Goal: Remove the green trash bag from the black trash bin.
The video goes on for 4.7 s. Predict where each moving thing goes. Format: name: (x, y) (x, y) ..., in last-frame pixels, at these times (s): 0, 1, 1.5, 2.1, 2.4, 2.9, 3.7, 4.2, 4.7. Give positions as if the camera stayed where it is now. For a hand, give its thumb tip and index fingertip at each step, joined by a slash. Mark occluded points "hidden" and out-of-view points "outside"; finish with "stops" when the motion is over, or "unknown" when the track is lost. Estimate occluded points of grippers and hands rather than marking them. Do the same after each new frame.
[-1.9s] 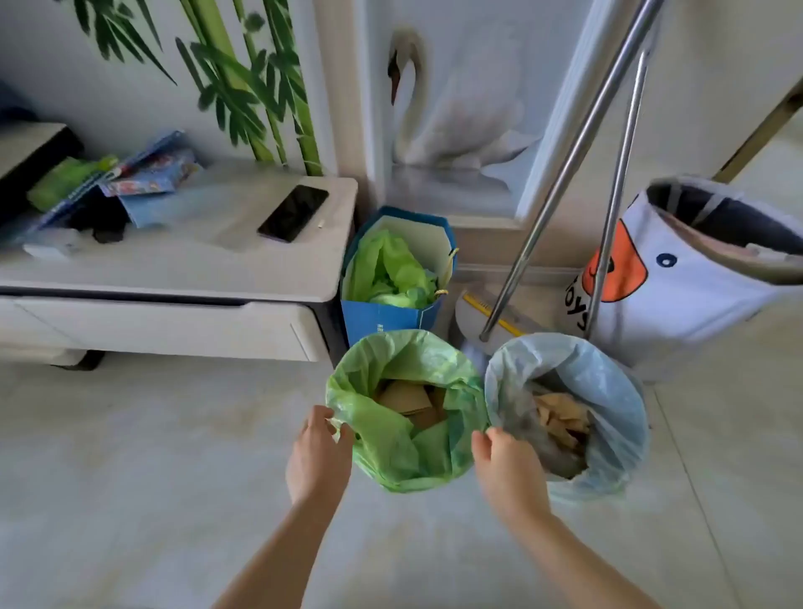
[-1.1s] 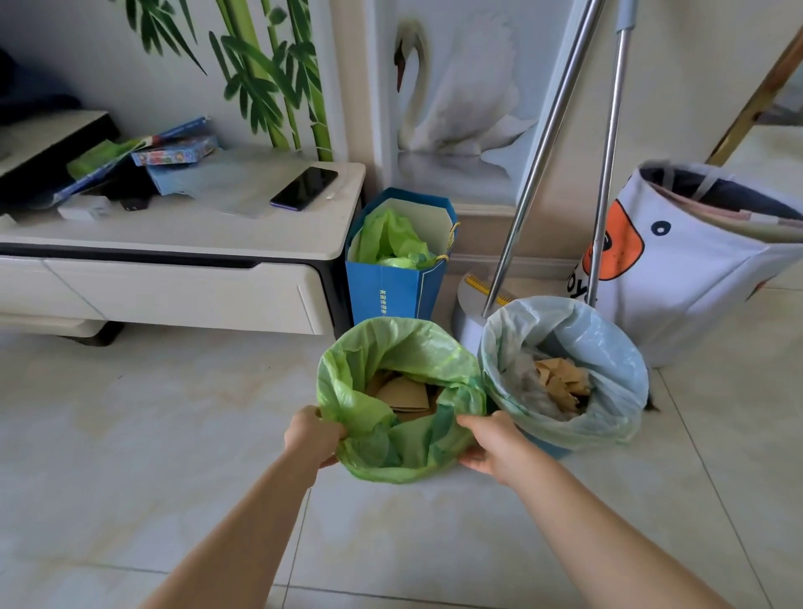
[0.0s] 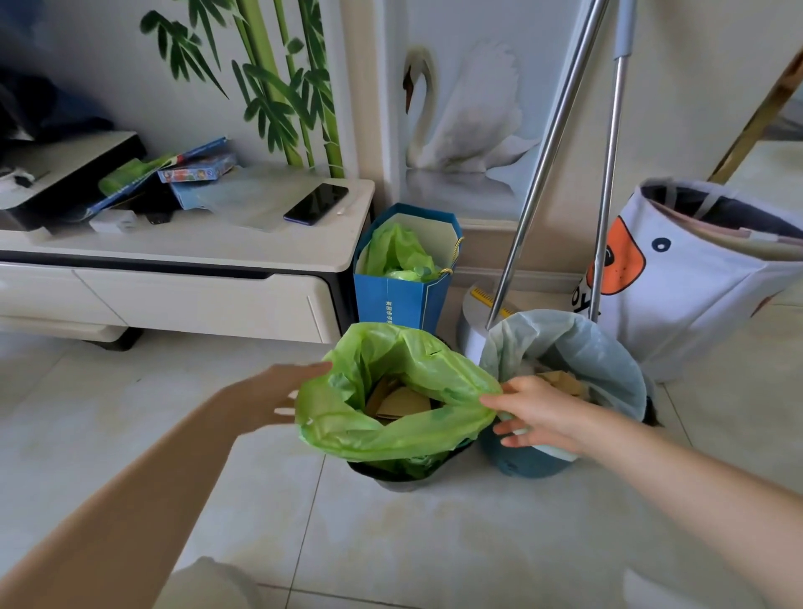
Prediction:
green lime-print trash bag: (397, 397) (403, 376) (392, 328) (377, 353) (391, 446) (388, 477) (373, 498) (387, 517) (395, 533)
left hand: (336, 368)/(334, 384) (282, 289)/(296, 281) (203, 216)/(220, 195) (10, 247)/(21, 219) (58, 374)/(53, 372) (192, 468)/(199, 460) (206, 439)/(214, 438) (232, 472)/(239, 468) (316, 430)/(324, 420)
right hand: (476, 404)/(482, 404) (514, 306)/(495, 302) (554, 210)/(541, 216) (741, 223)/(737, 242) (802, 386)/outside (569, 473)/(555, 478) (523, 473)/(513, 478) (553, 493)/(546, 500) (597, 449)/(592, 455)

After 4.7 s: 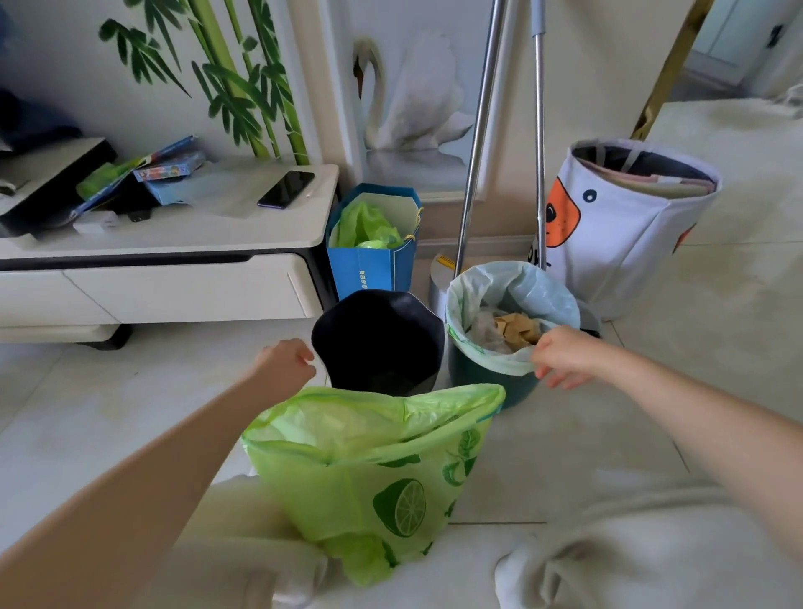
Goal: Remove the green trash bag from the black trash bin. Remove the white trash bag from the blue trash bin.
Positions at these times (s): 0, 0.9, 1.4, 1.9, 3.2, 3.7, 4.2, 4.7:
white leaf-print trash bag: (509, 316) (517, 315) (519, 309) (516, 298) (514, 273) (571, 197) (663, 308) (594, 464)
left hand: (308, 366)/(314, 360) (467, 298)/(454, 301) (454, 297)/(450, 285) (432, 263)/(437, 264) (448, 208)/(448, 217) (449, 70)/(450, 74) (495, 135)/(488, 139) (468, 363)/(470, 368)
right hand: (532, 352)/(530, 359) (562, 345)/(563, 347) (566, 316)/(571, 310) (597, 311)/(593, 302) (576, 239)/(577, 242) (733, 90)/(728, 100) outside (730, 404)/(749, 422)

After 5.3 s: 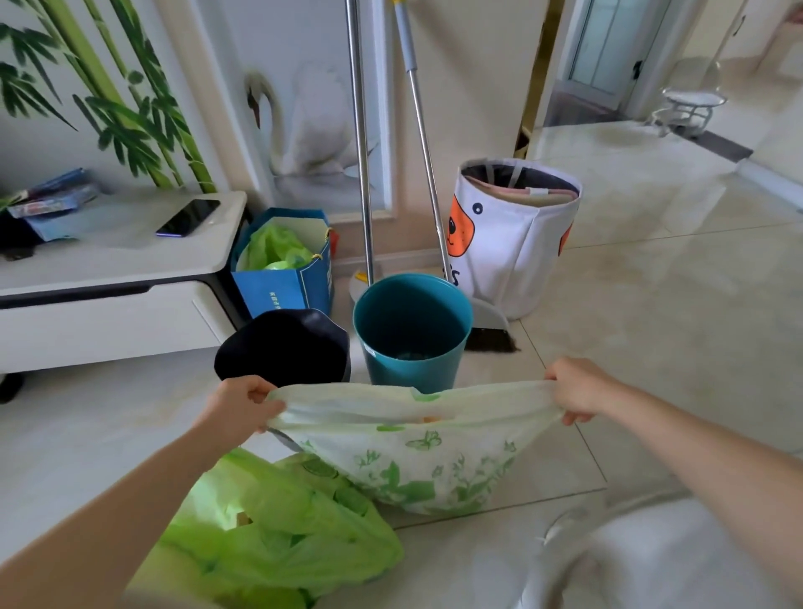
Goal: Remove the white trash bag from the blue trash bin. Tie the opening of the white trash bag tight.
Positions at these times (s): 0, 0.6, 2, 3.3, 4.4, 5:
white leaf-print trash bag: (420, 446) (396, 449) (401, 438) (397, 462) (430, 456) (423, 458)
left hand: (282, 406)/(279, 402) (363, 451)/(368, 426) (371, 421)/(369, 419) (387, 337)/(382, 305) (422, 399)/(415, 380) (428, 400)/(430, 404)
right hand: (562, 391)/(548, 398) (466, 387)/(452, 373) (411, 357)/(413, 359) (409, 322)/(409, 323) (418, 282)/(420, 280) (394, 290)/(393, 289)

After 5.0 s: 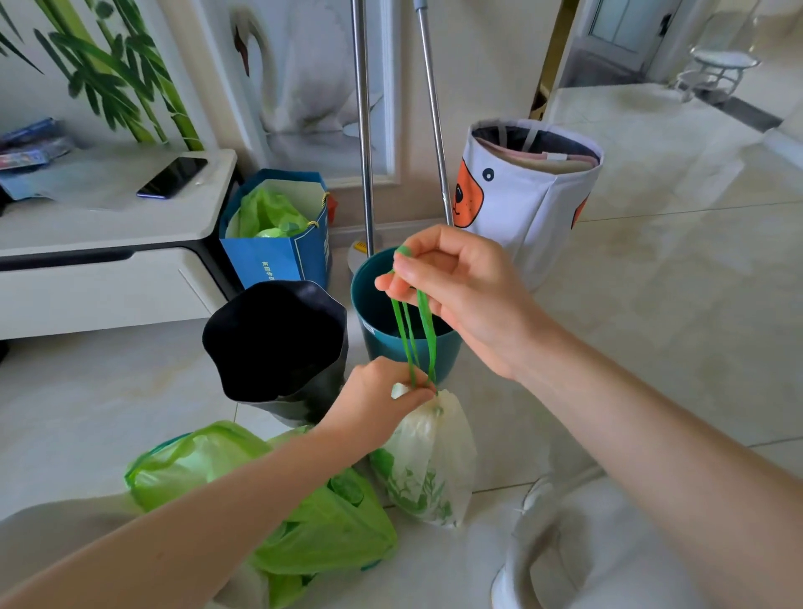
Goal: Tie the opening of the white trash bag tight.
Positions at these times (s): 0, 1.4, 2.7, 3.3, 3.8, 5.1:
white leaf-print trash bag: (427, 455) (405, 467) (401, 477) (403, 476) (402, 472) (392, 464)
left hand: (433, 387)/(434, 391) (401, 397)/(407, 409) (388, 426)/(391, 422) (382, 408)/(371, 406) (383, 405)/(373, 403) (375, 403)/(372, 409)
right hand: (398, 266)/(398, 264) (394, 375)/(402, 388) (394, 419)/(389, 420) (396, 403)/(386, 403) (390, 408)/(381, 404) (413, 355)/(412, 358)

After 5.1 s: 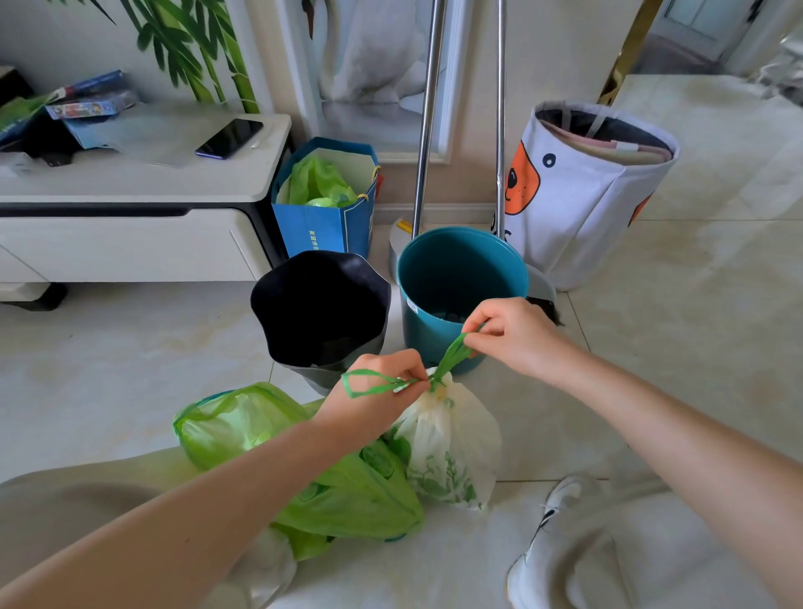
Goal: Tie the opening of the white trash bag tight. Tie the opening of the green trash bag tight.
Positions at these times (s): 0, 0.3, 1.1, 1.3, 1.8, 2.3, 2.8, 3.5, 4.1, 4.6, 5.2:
green lime-print trash bag: (320, 483) (320, 483) (320, 483) (320, 483) (300, 481) (295, 482) (298, 487) (276, 487) (246, 495) (259, 473) (257, 461)
white leaf-print trash bag: (447, 442) (445, 439) (446, 436) (442, 437) (420, 439) stops
left hand: (426, 381)/(423, 386) (422, 371)/(424, 378) (404, 446)/(429, 423) (378, 450)/(404, 420) (247, 403)/(260, 390) (216, 413)/(224, 393) (199, 429)/(234, 404) (190, 415)/(206, 410) (182, 351)/(181, 355) (140, 318)/(122, 302) (44, 357)/(72, 341)
right hand: (467, 338)/(466, 340) (478, 331)/(466, 333) (518, 327)/(508, 333) (499, 332)/(489, 324) (429, 356)/(424, 357) (393, 485)/(390, 484) (397, 539)/(420, 501) (391, 511)/(400, 484) (347, 370)/(317, 355) (413, 291)/(377, 298) (433, 266)/(433, 279)

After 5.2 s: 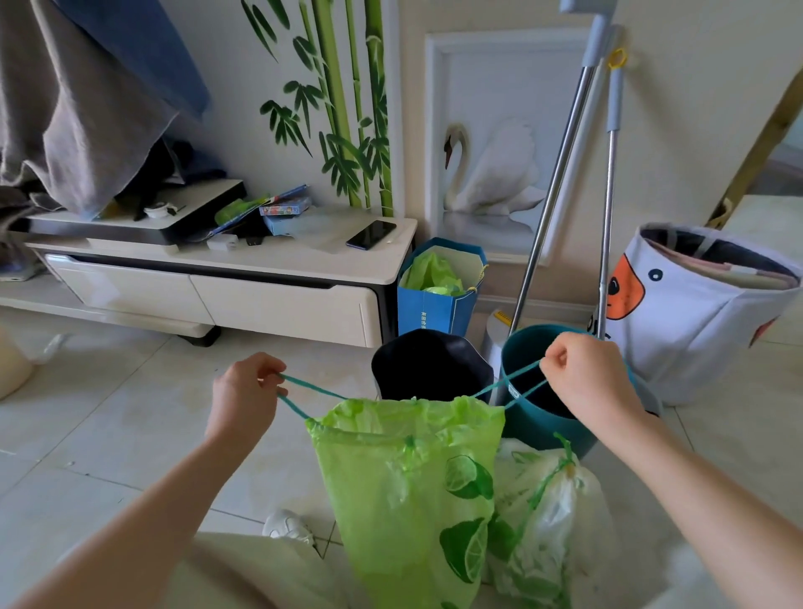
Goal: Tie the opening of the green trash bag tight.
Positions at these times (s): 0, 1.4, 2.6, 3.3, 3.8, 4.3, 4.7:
green lime-print trash bag: (408, 496) (467, 496) (426, 521) (454, 515) (451, 524) (445, 528) (447, 536)
left hand: (263, 382)/(281, 374) (412, 391)/(435, 360) (433, 453)/(430, 461) (432, 438)/(437, 406) (447, 437)/(445, 440) (436, 436)/(443, 447) (446, 461)/(455, 466)
right hand: (557, 360)/(556, 371) (455, 380)/(455, 371) (467, 374)/(451, 353) (470, 370)/(454, 345) (483, 345)/(470, 334) (492, 337)/(481, 344) (484, 337)/(470, 340)

